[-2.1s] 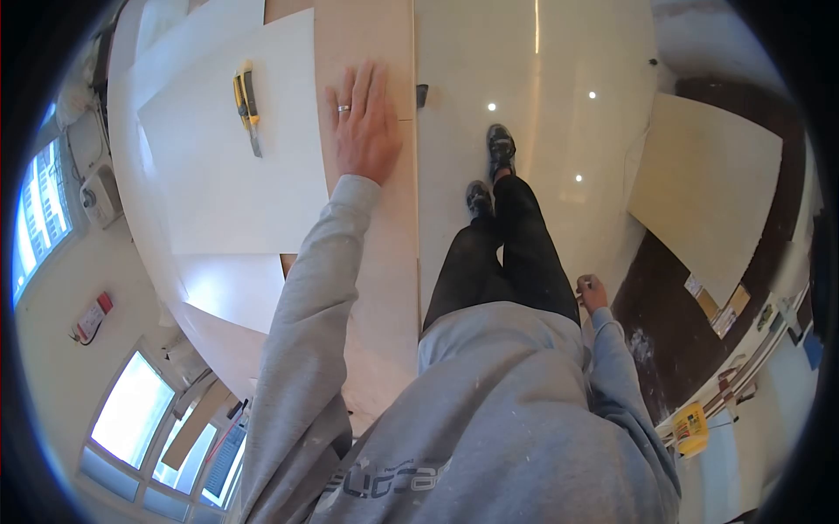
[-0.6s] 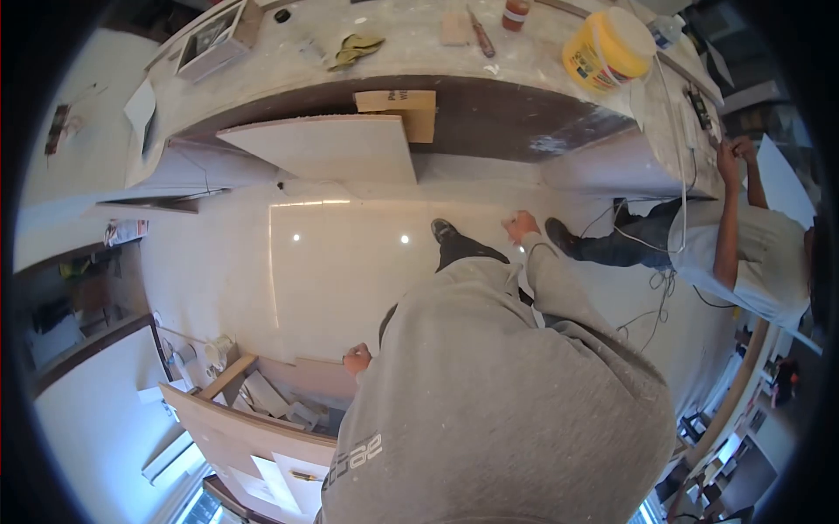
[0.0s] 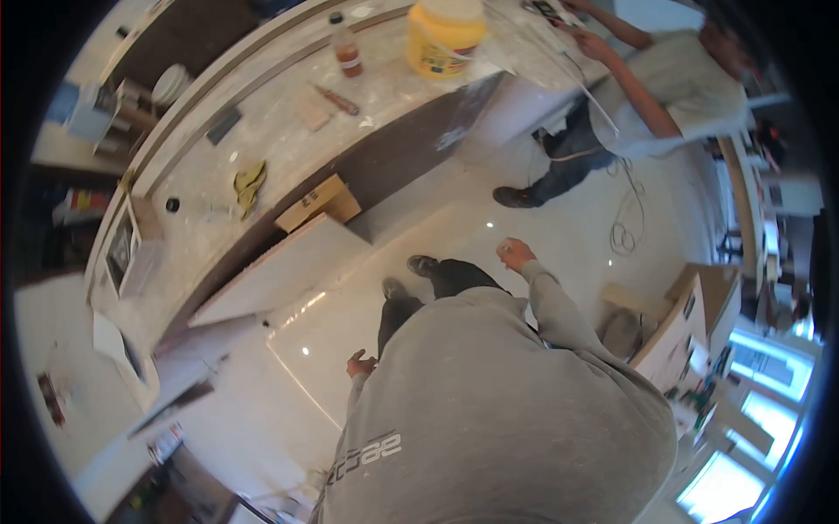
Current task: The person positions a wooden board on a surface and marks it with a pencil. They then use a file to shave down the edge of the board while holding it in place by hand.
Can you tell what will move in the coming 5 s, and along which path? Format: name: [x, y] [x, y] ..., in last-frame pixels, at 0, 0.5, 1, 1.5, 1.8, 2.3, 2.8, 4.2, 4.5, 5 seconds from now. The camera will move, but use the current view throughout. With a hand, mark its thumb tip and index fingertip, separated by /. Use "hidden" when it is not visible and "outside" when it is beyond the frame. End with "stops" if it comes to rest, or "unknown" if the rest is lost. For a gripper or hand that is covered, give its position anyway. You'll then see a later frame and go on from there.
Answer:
left hand: [369, 357]/[361, 349] [350, 315]/[348, 306] [526, 261]/[513, 258] [576, 217]/[570, 210] [618, 202]/[610, 194] [644, 184]/[642, 178] [668, 177]/[664, 172] [715, 183]/[712, 180] [718, 193]/[715, 189] [734, 189]/[732, 187]
right hand: [497, 251]/[499, 253] [533, 346]/[530, 349] [597, 341]/[590, 346] [579, 351]/[571, 354] [587, 336]/[580, 336] [603, 296]/[598, 297] [638, 268]/[631, 273] [736, 246]/[734, 247] [749, 227]/[747, 227] [771, 247]/[770, 248]

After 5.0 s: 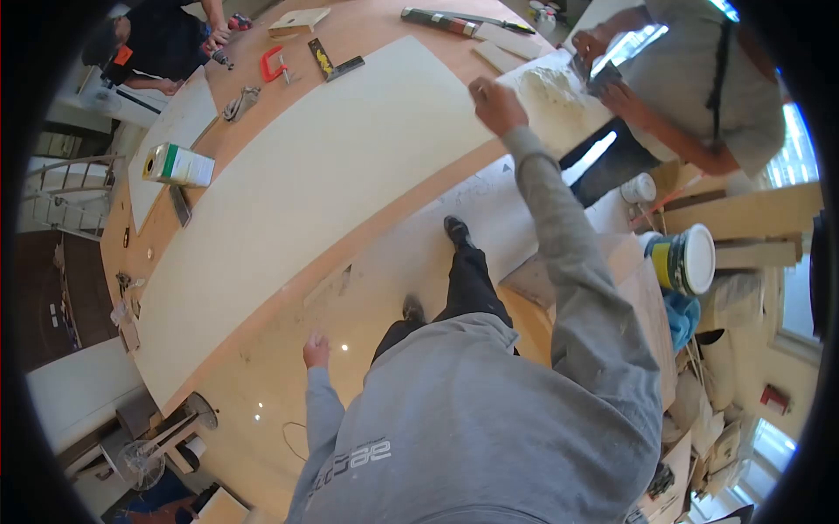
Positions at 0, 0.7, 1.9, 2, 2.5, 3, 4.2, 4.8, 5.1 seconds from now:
metal file with black and yellow handle: [490, 21] [470, 23] [309, 100] [284, 119] [285, 453] outside outside outside outside
left hand: [325, 337]/[320, 329] [423, 384]/[415, 387] [450, 416]/[445, 414] [448, 424]/[443, 423] [490, 448]/[489, 447] [459, 467]/[463, 462] outside outside outside
right hand: [473, 93]/[473, 93] [506, 33]/[510, 26] [362, 94]/[358, 79] [309, 155]/[306, 147] [294, 441]/[290, 433] outside outside outside outside

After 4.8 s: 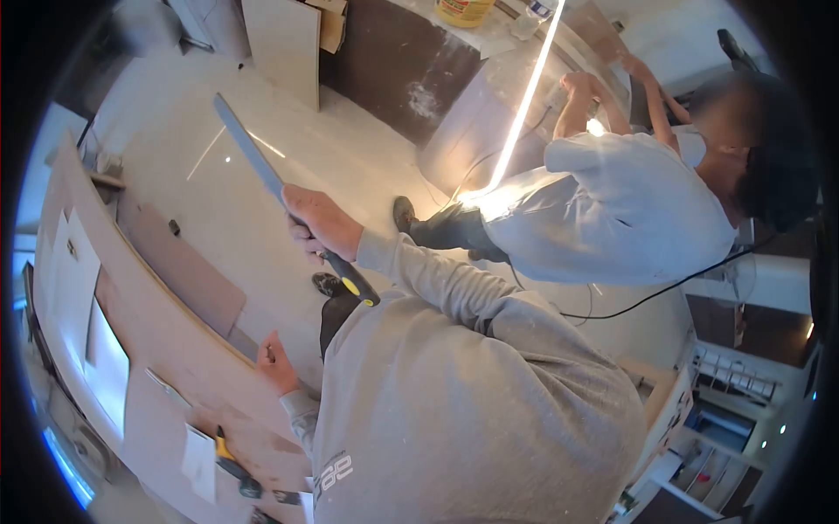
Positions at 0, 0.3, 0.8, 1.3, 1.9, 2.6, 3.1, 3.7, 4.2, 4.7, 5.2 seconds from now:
metal file with black and yellow handle: [291, 203] [233, 131] [246, 36] [233, 90] [138, 161] [129, 163] [121, 157] [141, 147] [146, 158] stops
left hand: [277, 341]/[273, 334] [208, 299]/[201, 295] [195, 251]/[192, 240] [133, 257]/[130, 251] [98, 237]/[96, 232] [101, 229]/[92, 229] [104, 236]/[91, 245] [148, 276]/[128, 301] [152, 282]/[130, 305] stops
right hand: [285, 188]/[292, 217] [230, 118]/[222, 141] [244, 25]/[232, 37] [223, 75]/[227, 86] [134, 150]/[131, 164] [121, 157]/[124, 167] [113, 154]/[118, 163] [131, 148]/[138, 155] [137, 161]/[144, 168] stops

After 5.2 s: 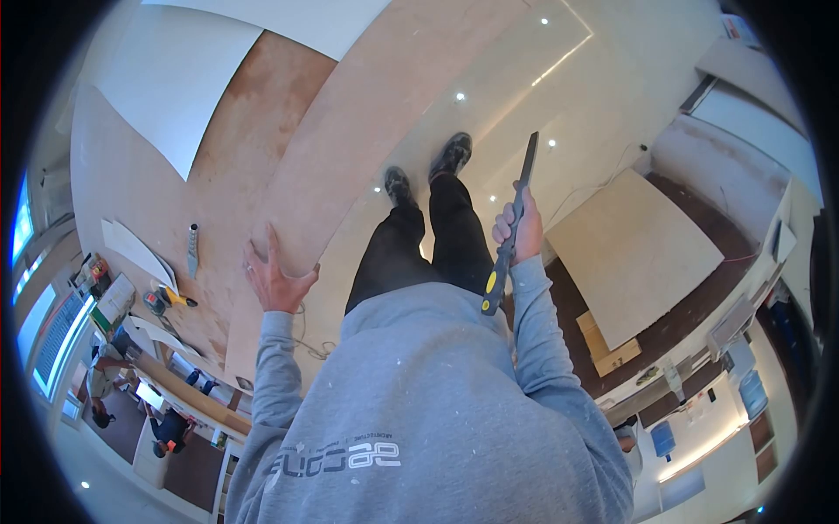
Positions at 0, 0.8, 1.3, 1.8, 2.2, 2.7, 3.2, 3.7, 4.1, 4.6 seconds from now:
metal file with black and yellow handle: [516, 220] [515, 221] [509, 214] [512, 221] [520, 203] [554, 131] [606, 72] [618, 7] outside outside
left hand: [311, 268]/[267, 223] [311, 271]/[262, 219] [315, 271]/[267, 218] [315, 273]/[266, 220] [311, 248]/[267, 206] outside outside outside stops
right hand: [528, 188]/[512, 183] [528, 190]/[513, 186] [524, 181]/[507, 177] [529, 189]/[511, 182] [544, 172]/[524, 187] [577, 107]/[553, 97] [628, 68]/[599, 52] [616, 4]/[600, 3] outside outside

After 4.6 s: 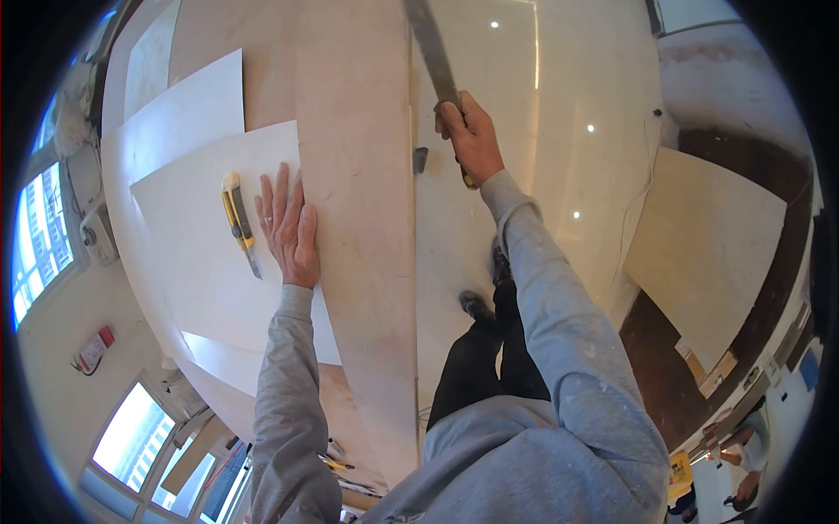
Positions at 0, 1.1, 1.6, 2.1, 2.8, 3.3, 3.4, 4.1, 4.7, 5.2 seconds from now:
metal file with black and yellow handle: [446, 89] [509, 341] [496, 357] [428, 319] [379, 293] [411, 252] [415, 280] [421, 288] [396, 258] [394, 247]
left hand: [308, 207]/[302, 171] [326, 201]/[311, 166] [343, 213]/[318, 178] [384, 144]/[381, 98] [386, 141]/[383, 96] [385, 144]/[383, 97] [384, 143]/[382, 98] [384, 141]/[384, 94] [387, 144]/[384, 96] [385, 148]/[382, 97]
right hand: [445, 102]/[442, 115] [511, 291]/[497, 258] [509, 306]/[496, 319] [426, 263]/[443, 217] [369, 229]/[409, 184] [408, 175]/[423, 153] [409, 206]/[430, 178] [414, 217]/[423, 187] [393, 182]/[412, 158] [389, 164]/[394, 142]

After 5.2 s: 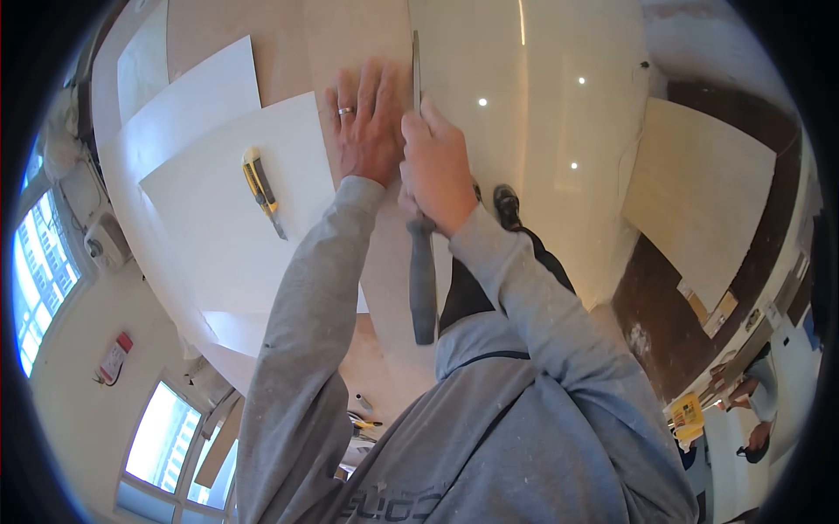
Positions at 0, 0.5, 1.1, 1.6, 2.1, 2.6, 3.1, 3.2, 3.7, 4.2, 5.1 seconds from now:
metal file with black and yellow handle: [417, 186] [422, 186] [438, 217] [433, 223] [428, 219] [434, 213] [449, 249] [447, 263] [476, 229] [446, 250] [499, 220]
right hand: [409, 118]/[407, 101] [412, 112]/[404, 104] [425, 133]/[415, 120] [413, 146]/[415, 125] [414, 151]/[415, 136] [422, 140]/[425, 126] [430, 157]/[416, 149] [429, 176]/[418, 157] [471, 166]/[469, 146] [443, 160]/[423, 153] [497, 176]/[476, 168]

